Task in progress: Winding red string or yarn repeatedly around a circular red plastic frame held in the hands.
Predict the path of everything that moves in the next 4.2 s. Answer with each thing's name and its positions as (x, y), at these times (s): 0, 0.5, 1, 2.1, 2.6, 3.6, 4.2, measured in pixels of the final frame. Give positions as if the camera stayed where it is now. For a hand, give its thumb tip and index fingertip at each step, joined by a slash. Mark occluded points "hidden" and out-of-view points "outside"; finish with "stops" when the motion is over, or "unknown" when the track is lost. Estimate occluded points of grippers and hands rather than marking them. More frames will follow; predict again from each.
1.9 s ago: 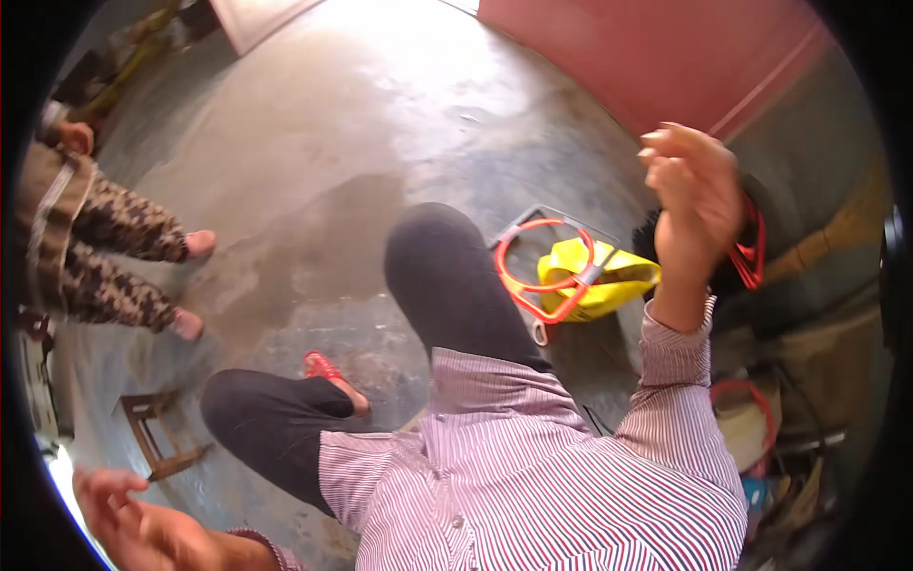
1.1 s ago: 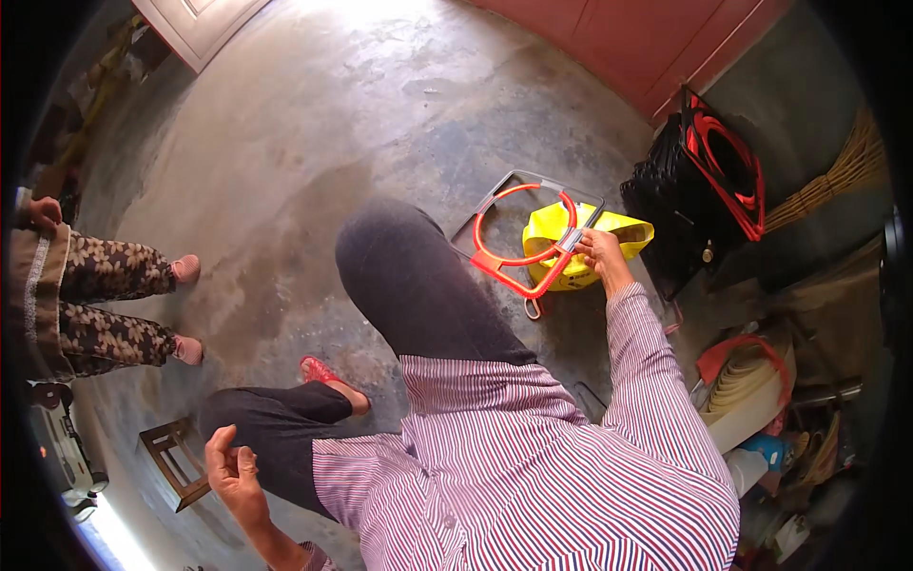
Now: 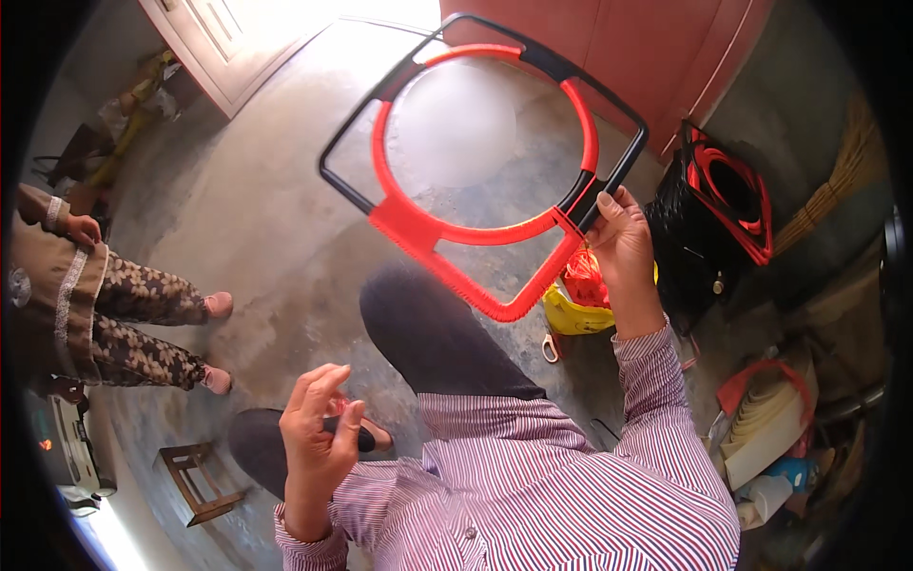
black and red plastic frame with ring: (485, 150) (242, 336) (306, 452) (314, 461) (315, 455) (320, 454) (322, 456)
bundle of red string: (583, 280) (506, 317) (431, 350) (451, 330) (396, 411) (403, 415) (405, 422)
left hand: (359, 401)/(347, 374) (348, 427)/(330, 394) (354, 462)/(362, 460) (341, 447)/(365, 446) (347, 445)/(369, 445) (362, 453)/(376, 440) (361, 456)/(378, 440)
right hand: (604, 192)/(608, 192) (358, 337)/(356, 327) (447, 323)/(438, 316) (475, 237)/(466, 236) (368, 427)/(369, 417) (377, 430)/(383, 421) (377, 440)/(381, 432)

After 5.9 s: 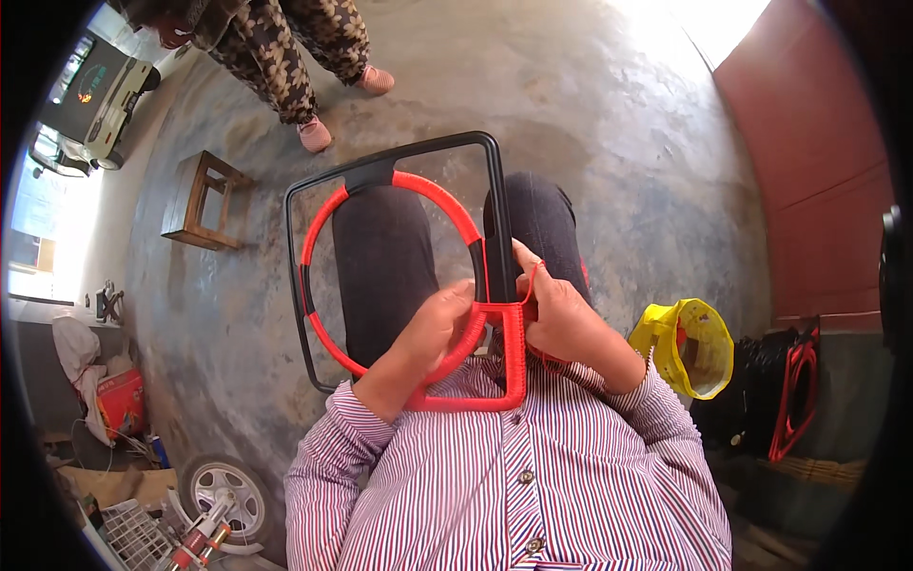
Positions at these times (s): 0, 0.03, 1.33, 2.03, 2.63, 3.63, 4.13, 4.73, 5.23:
bundle of red string: (528, 308) (528, 308) (710, 270) (585, 307) (591, 323) (584, 334) (584, 336) (583, 342) (661, 304)
left hand: (470, 290)/(494, 286) (470, 289)/(493, 287) (447, 268)/(476, 253) (469, 292)/(487, 292) (475, 309)/(497, 306) (480, 310)/(501, 322) (482, 309)/(500, 323) (483, 308)/(499, 324) (487, 299)/(496, 324)
right hand: (519, 318)/(518, 238) (520, 318)/(518, 239) (730, 244)/(724, 237) (562, 308)/(570, 320) (566, 321)/(571, 335) (561, 341)/(565, 348) (560, 341)/(565, 350) (559, 346)/(566, 354) (668, 273)/(665, 262)

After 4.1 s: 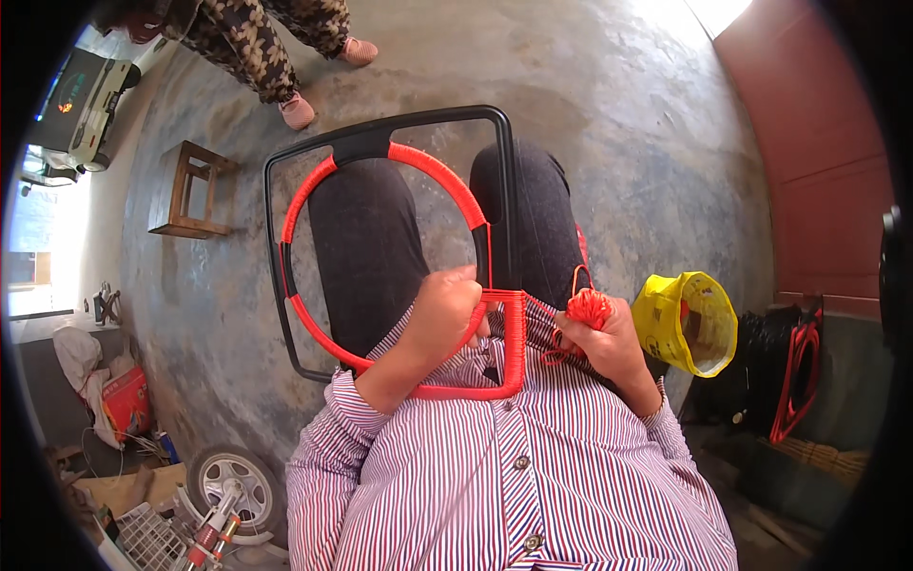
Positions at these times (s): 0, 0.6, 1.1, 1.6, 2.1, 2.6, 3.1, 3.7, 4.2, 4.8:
bundle of red string: (585, 314) (583, 321) (665, 278) (479, 241) (459, 228) (630, 310) (719, 281) (620, 310) (742, 289) (536, 336)
left hand: (474, 288)/(494, 302) (475, 287)/(493, 303) (478, 277)/(489, 304) (460, 270)/(464, 230) (477, 285)/(491, 256) (479, 287)/(494, 264) (480, 287)/(490, 249) (490, 290)/(482, 286) (467, 263)/(482, 256) (434, 239)/(479, 243)
right hand: (559, 321)/(564, 330) (558, 325)/(566, 333) (673, 245)/(669, 234) (487, 272)/(476, 237) (518, 297)/(522, 265) (694, 321)/(669, 293) (748, 257)/(733, 240) (597, 305)/(603, 291) (767, 256)/(761, 260) (547, 355)/(528, 303)

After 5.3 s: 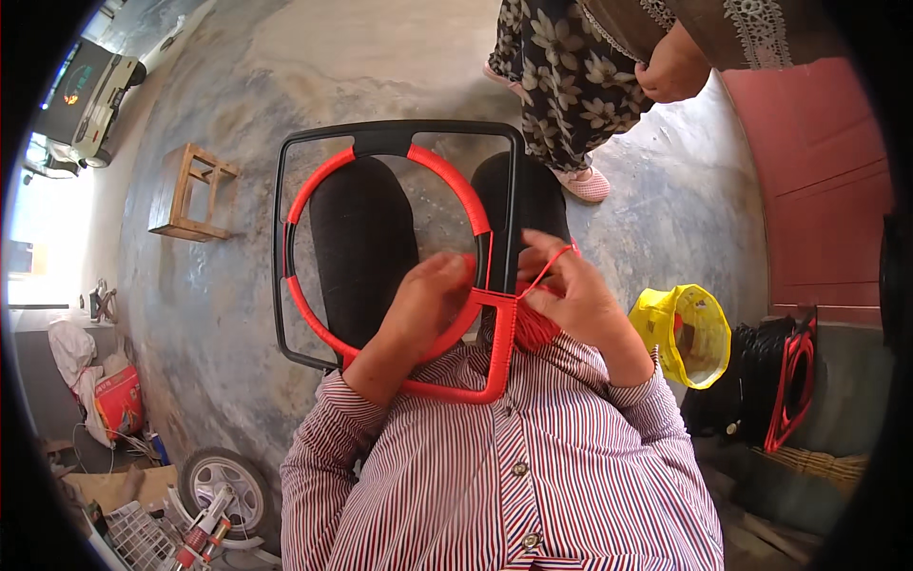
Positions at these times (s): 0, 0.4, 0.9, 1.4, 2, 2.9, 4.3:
bundle of red string: (525, 320) (449, 273) (448, 265) (449, 283) (449, 272) (445, 275) (512, 243)
left hand: (458, 258)/(477, 261) (435, 261)/(444, 254) (425, 241)/(441, 246) (446, 251)/(458, 259) (440, 252)/(449, 260) (434, 252)/(440, 257) (434, 289)/(435, 253)
right hand: (529, 295)/(528, 238) (488, 287)/(485, 240) (511, 268)/(518, 218) (538, 331)/(524, 309) (518, 326)/(514, 298) (534, 247)/(563, 191) (525, 247)/(531, 180)

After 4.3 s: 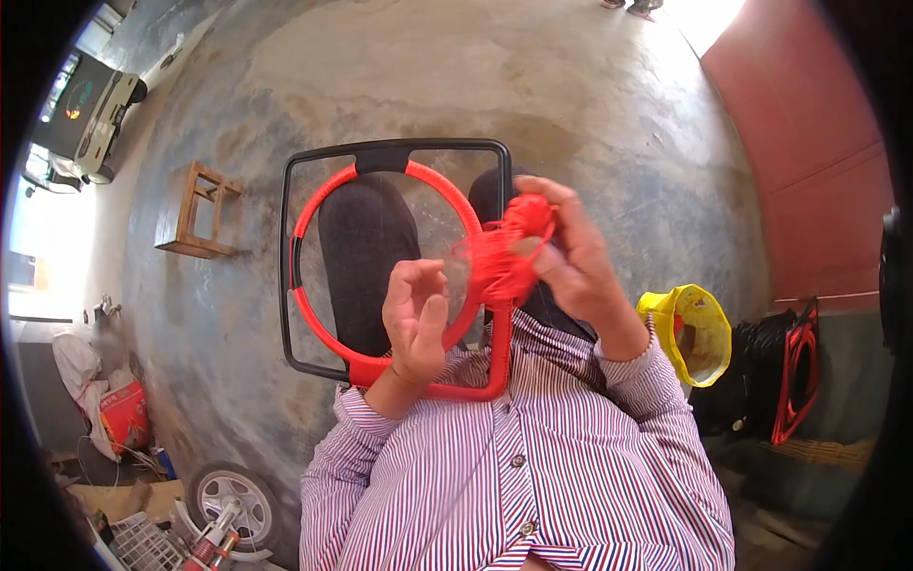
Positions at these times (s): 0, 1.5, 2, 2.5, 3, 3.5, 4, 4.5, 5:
bundle of red string: (508, 250) (576, 324) (577, 330) (577, 328) (579, 324) (573, 326) (575, 328) (574, 332) (636, 281)
left hand: (436, 295)/(437, 262) (467, 281)/(479, 277) (463, 298)/(469, 298) (457, 297)/(481, 284) (468, 300)/(490, 291) (461, 305)/(487, 289) (461, 300)/(485, 293) (462, 298)/(486, 292) (467, 285)/(495, 280)
right hand: (520, 253)/(523, 189) (563, 330)/(565, 321) (564, 333)/(568, 322) (564, 331)/(568, 321) (565, 323)/(569, 320) (560, 332)/(564, 320) (561, 333)/(566, 322) (564, 337)/(567, 326) (641, 258)/(634, 240)

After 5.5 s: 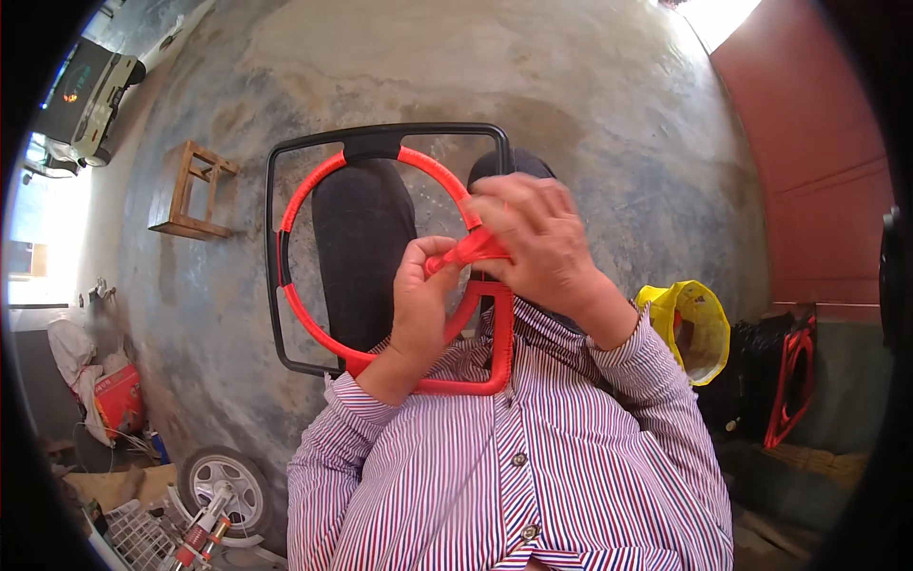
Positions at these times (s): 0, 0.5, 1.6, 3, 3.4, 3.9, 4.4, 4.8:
bundle of red string: (472, 250) (466, 244) (586, 303) (507, 273) (466, 251) (658, 319) (655, 276) (612, 277)
left hand: (457, 265)/(455, 237) (472, 285)/(484, 244) (480, 285)/(475, 279) (433, 248)/(440, 242) (463, 300)/(453, 257) (421, 242)/(437, 230) (437, 235)/(474, 232) (451, 254)/(483, 244)
right hand: (493, 251)/(479, 213) (520, 279)/(522, 252) (568, 304)/(574, 291) (530, 262)/(524, 222) (489, 274)/(480, 239) (679, 289)/(670, 284) (667, 248)/(662, 247) (594, 272)/(600, 281)

